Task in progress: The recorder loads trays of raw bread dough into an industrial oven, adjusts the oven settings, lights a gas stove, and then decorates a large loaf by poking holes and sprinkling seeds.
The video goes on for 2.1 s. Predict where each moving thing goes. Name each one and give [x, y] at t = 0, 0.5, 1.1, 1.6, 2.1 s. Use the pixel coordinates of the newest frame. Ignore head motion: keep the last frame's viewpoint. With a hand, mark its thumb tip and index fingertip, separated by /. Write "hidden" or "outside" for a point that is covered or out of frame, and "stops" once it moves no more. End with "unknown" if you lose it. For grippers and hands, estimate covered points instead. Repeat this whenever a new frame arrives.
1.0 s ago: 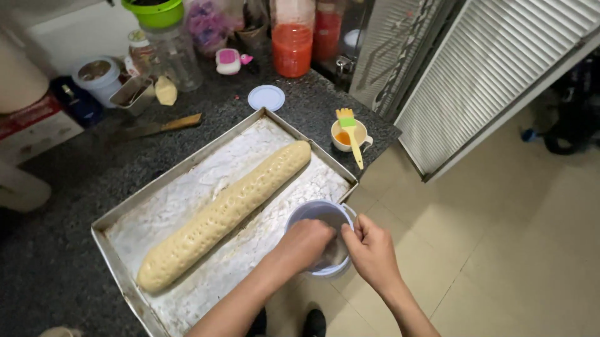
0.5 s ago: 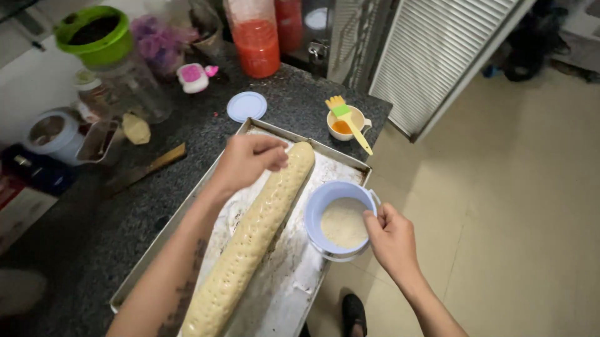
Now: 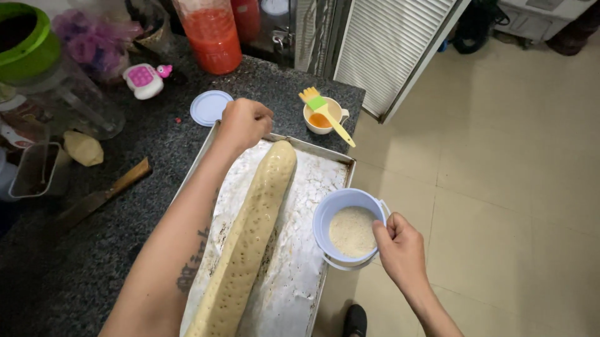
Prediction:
small blue bucket of sesame seeds: [350, 227] [351, 224] [349, 226] [334, 234] [324, 259]
left hand: [265, 124]/[269, 118] [263, 124]/[271, 121] [249, 132]/[256, 130] [321, 237]/[323, 239] [323, 265]/[326, 264]
right hand: [378, 225]/[389, 243] [379, 222]/[390, 240] [379, 224]/[389, 241] [357, 228]/[370, 244] [347, 248]/[361, 262]

